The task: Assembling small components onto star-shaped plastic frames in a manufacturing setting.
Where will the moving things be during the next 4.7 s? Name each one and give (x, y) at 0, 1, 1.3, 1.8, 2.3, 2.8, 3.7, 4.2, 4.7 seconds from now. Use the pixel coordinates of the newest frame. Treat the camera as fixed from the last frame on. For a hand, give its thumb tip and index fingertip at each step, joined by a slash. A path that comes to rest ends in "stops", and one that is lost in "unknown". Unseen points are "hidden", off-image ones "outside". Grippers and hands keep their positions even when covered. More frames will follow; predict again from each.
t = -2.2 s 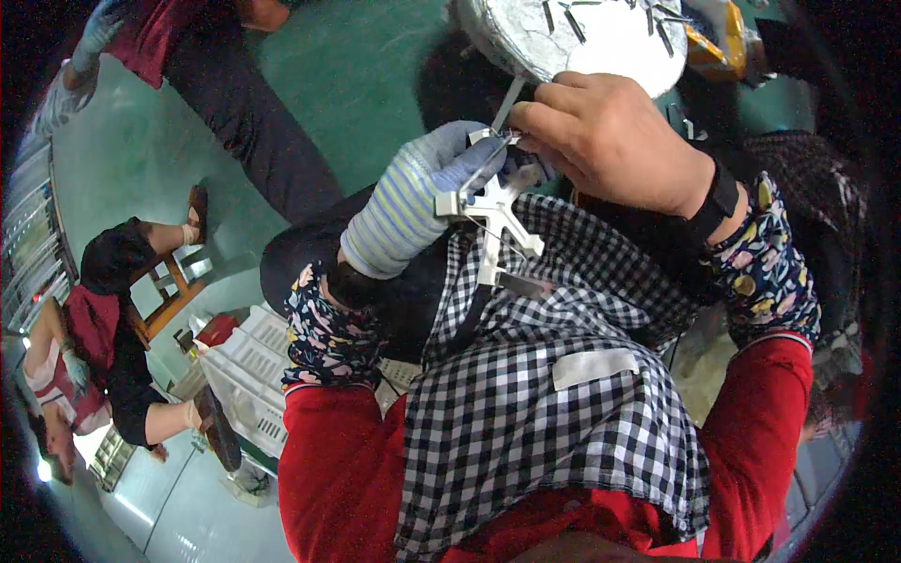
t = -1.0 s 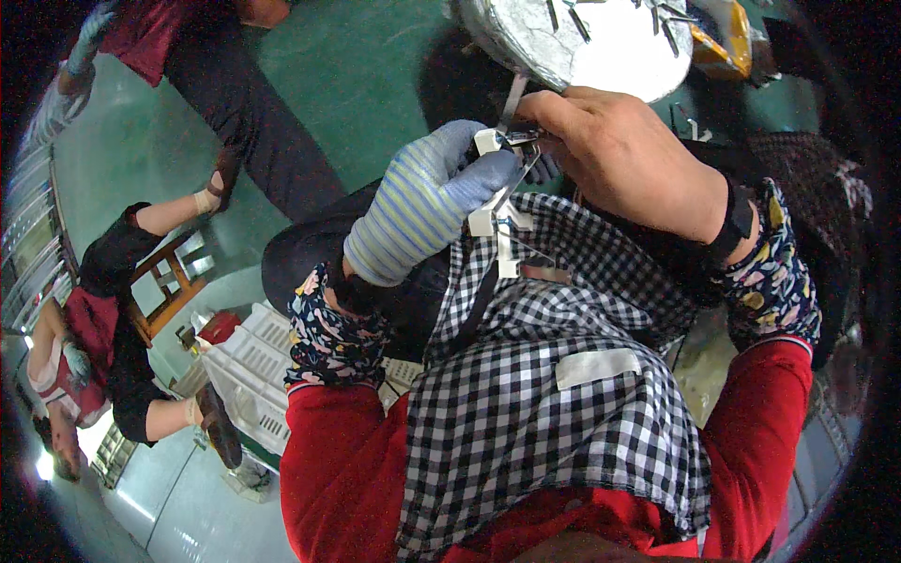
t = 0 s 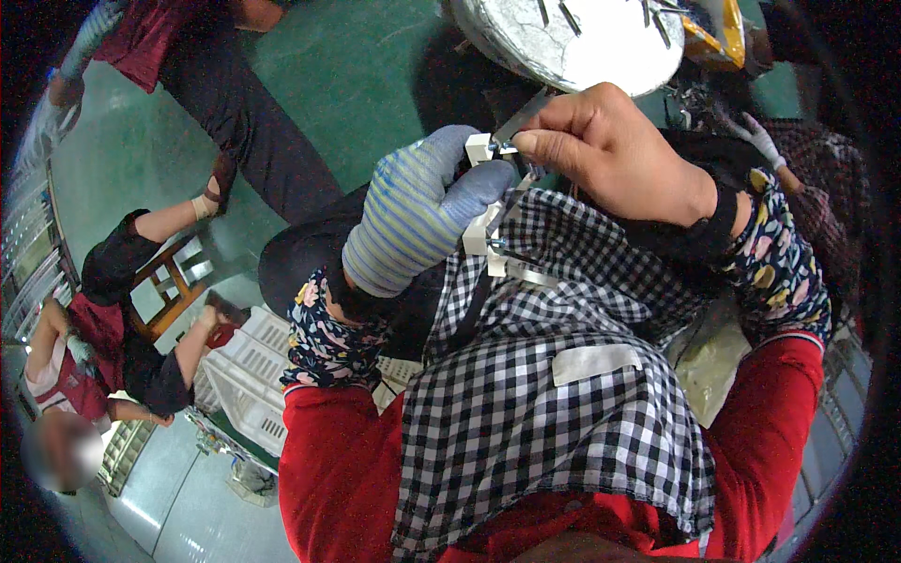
white five-armed star frame: (489, 218) (500, 132) (519, 166) (441, 153) (450, 158) (441, 143) (484, 194) (475, 200) (489, 202)
small metal screwdriver tool: (512, 146) hidden hidden hidden hidden outside (538, 83) (527, 80) (540, 82)
V-shaped metal strip: (569, 18) (569, 18) (569, 18) (569, 18) (570, 1) outside (537, 132) (539, 124) (546, 129)
left hand: (505, 170)/(488, 158) (415, 97)/(472, 96) (511, 150)/(530, 83) (414, 94)/(443, 73) (407, 95)/(461, 81) (340, 82)/(465, 74) (504, 154)/(513, 113) (508, 176)/(502, 107) (440, 139)/(514, 121)
right hand: (531, 146)/(531, 153) (539, 66)/(526, 55) (521, 92)/(515, 83) outside (592, 7)/outside outside (521, 120)/(512, 98) (510, 119)/(508, 113) (524, 126)/(517, 112)

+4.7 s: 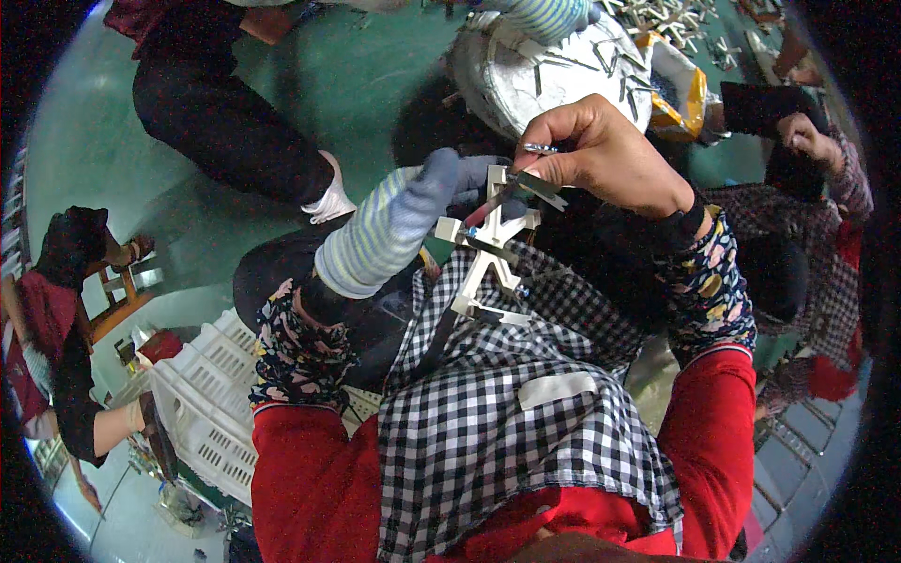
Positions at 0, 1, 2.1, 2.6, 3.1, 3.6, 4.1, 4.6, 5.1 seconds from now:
white five-armed star frame: (489, 239) (485, 256) (478, 230) (480, 230) (476, 231) (478, 233) (472, 230) (477, 224) (472, 223)
small metal screwdriver tool: (539, 148) (533, 137) (512, 151) (511, 152) (505, 153) (506, 158) (506, 163) stops
V-shaped metal strip: (535, 186) (530, 204) (504, 169) (511, 171) (500, 154) (503, 145) (510, 175) (505, 171) (501, 176)
left hand: (469, 180)/(511, 176) (496, 191)/(509, 177) (471, 161)/(488, 150) (469, 159)/(489, 149) (469, 159)/(488, 149) (473, 168)/(489, 150) (479, 174)/(488, 154) (478, 187)/(484, 151) (470, 188)/(478, 153)
right hand: (521, 181)/(515, 169) (513, 192)/(510, 163) (535, 160)/(526, 138) (537, 161)/(529, 141) (541, 166)/(540, 155) (530, 172)/(542, 161) (524, 174)/(531, 162) (539, 179)/(535, 162) (536, 187)/(531, 168)

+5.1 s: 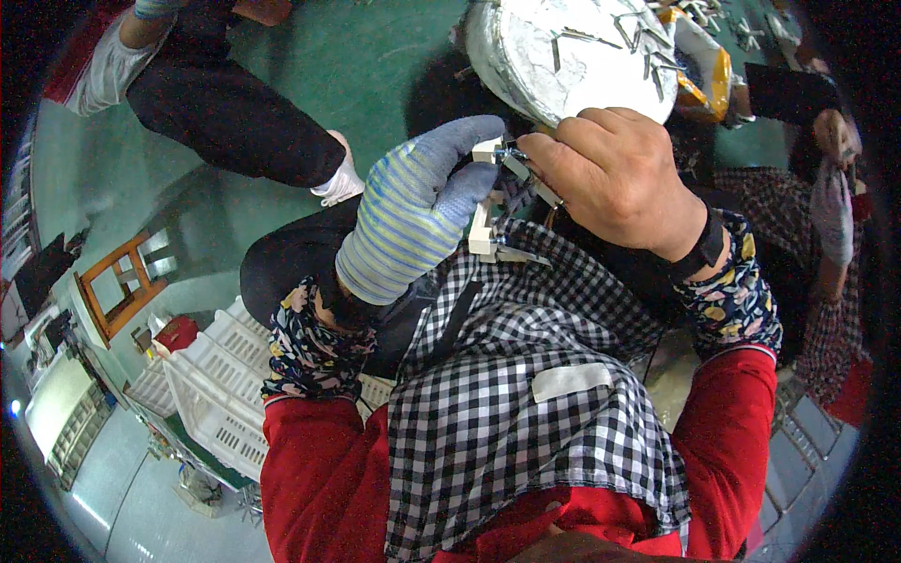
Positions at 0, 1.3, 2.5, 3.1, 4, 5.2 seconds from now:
white five-armed star frame: (486, 211) (478, 228) (475, 215) (470, 225) hidden (473, 215)
V-shaped metal strip: (515, 166) (511, 172) (512, 158) (511, 169) (498, 151) (512, 157)
left hand: (483, 175)/(491, 136) (484, 173)/(497, 152) (491, 176)/(482, 159) (493, 190)/(483, 165) unknown
right hand: (554, 174)/(548, 154) (547, 175)/(541, 158) (519, 163)/(518, 162) (534, 179)/(546, 172) (533, 174)/(535, 160) (516, 170)/(509, 178)

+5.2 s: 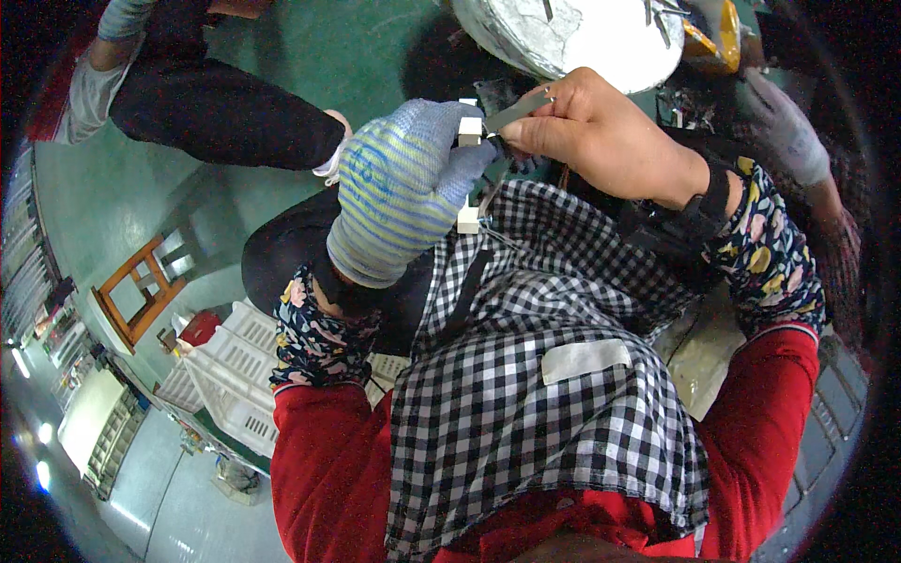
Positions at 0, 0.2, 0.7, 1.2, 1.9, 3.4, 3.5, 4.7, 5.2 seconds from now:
white five-armed star frame: (470, 183) (468, 173) (478, 146) (492, 184) (457, 173) (494, 179) stops
small metal screwdriver tool: hidden hidden (549, 26) (535, 85) hidden (590, 66) (587, 70) (553, 64) (550, 55)
V-shaped metal strip: (507, 117) (500, 106) (384, 91) (418, 151) (359, 144) (429, 170) (432, 171) (447, 166) (450, 136)
V-shaped metal strip: hidden hidden hidden hidden hidden (570, 122) (568, 125) (551, 125) (540, 101)
left hand: (484, 150)/(474, 121) (479, 136)/(466, 113) (418, 115)/(438, 82) (477, 122)/(505, 119) (375, 81)/(487, 111) (520, 135)/(509, 98) (523, 136)/(510, 94) (522, 144)/(512, 114) (525, 146)/(512, 106)
right hand: (511, 129)/(507, 139) (509, 122)/(521, 121) (540, 50)/(539, 46) (527, 117)/(531, 103) (613, 8)/outside (567, 94)/(549, 83) (565, 101)/(548, 90) (529, 110)/(519, 99) (532, 106)/(525, 93)

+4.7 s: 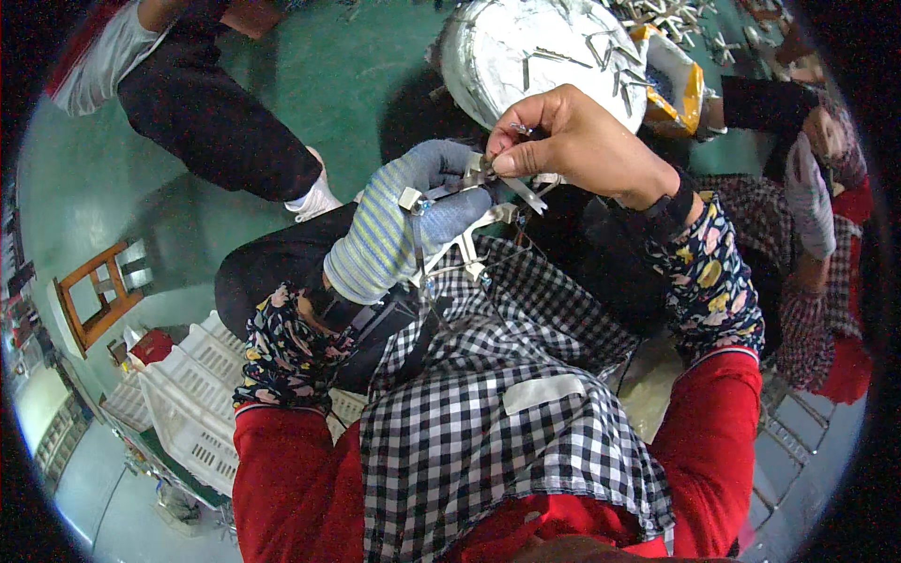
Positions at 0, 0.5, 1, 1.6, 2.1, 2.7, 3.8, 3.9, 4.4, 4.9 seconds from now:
white five-armed star frame: (460, 229) (465, 231) (464, 239) (463, 234) (459, 225) (461, 225) (443, 209) (441, 209) (444, 206) (444, 224)
small metal screwdriver tool: (524, 131) (522, 122) (519, 118) (521, 119) (522, 140) (503, 153) (488, 156) (486, 154) (483, 155) hidden
V-shaped metal strip: (420, 214) (425, 187) (420, 196) (411, 181) (405, 177) (398, 192) (439, 220) (441, 223) (428, 199) (415, 176)
V-shaped metal strip: (515, 184) (508, 162) (510, 175) (515, 173) (494, 152) (490, 152) (491, 138) (491, 136) (483, 158) (476, 156)
left hand: (488, 199)/(482, 172) (490, 201)/(482, 165) (489, 205)/(495, 152) (492, 196)/(500, 154) (483, 182)/(493, 141) (480, 185)/(492, 137) (464, 197)/(462, 132) (462, 197)/(460, 132) (460, 185)/(458, 128) (466, 191)/(466, 152)
right hand: (498, 170)/(490, 159) (501, 167)/(496, 154) (503, 174)/(514, 143) (508, 167)/(491, 128) (543, 141)/(535, 124) (540, 156)/(535, 143) (520, 171)/(516, 154) (515, 168)/(513, 155) (490, 158)/(492, 173) (514, 170)/(508, 151)

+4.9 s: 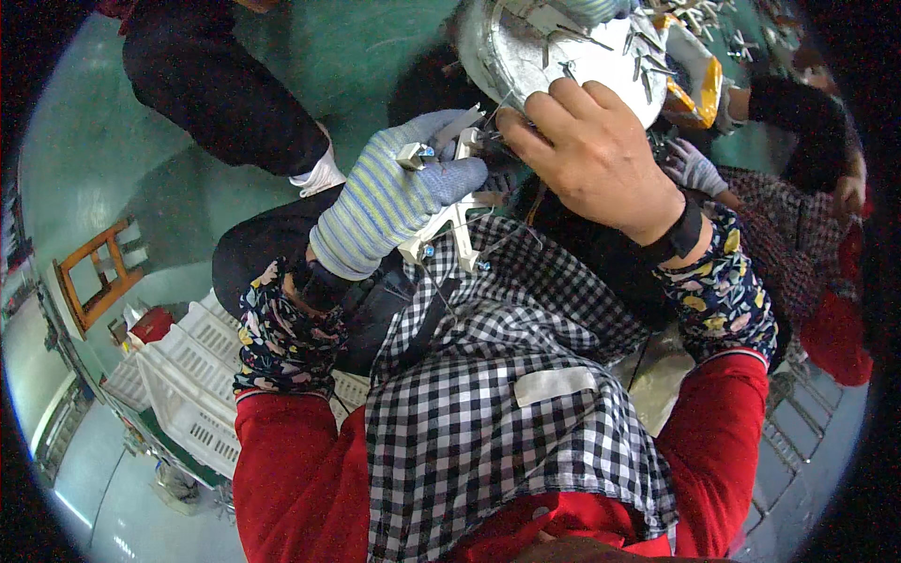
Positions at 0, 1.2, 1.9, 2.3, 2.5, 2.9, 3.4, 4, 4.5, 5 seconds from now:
white five-armed star frame: (456, 204) (446, 210) (464, 189) (463, 198) (463, 195) (436, 216) (443, 208) (444, 228) (455, 240) (448, 231)
small metal screwdriver tool: hidden hidden (527, 107) (521, 129) (512, 127) hidden hidden hidden hidden hidden
V-shaped metal strip: (427, 152) hidden (413, 178) (411, 190) (413, 188) hidden hidden hidden hidden hidden
V-shaped metal strip: (493, 134) hidden (505, 132) (498, 144) (501, 120) hidden hidden hidden (485, 181) (497, 180)
left hand: (481, 171)/(481, 129) (474, 184)/(470, 157) (490, 153)/(496, 116) (487, 163)/(493, 123) (481, 167)/(485, 121) (461, 175)/(464, 146) (469, 199)/(460, 160) (480, 202)/(477, 184) (495, 227)/(495, 201) (485, 231)/(481, 181)
right hand: (532, 151)/(527, 131) (496, 142)/(497, 130) (549, 115)/(550, 94) (545, 143)/(551, 131) (539, 139)/(547, 129) (521, 168)/(527, 148) (495, 173)/(502, 160) (514, 175)/(523, 160) (525, 193)/(533, 177) (511, 200)/(522, 189)

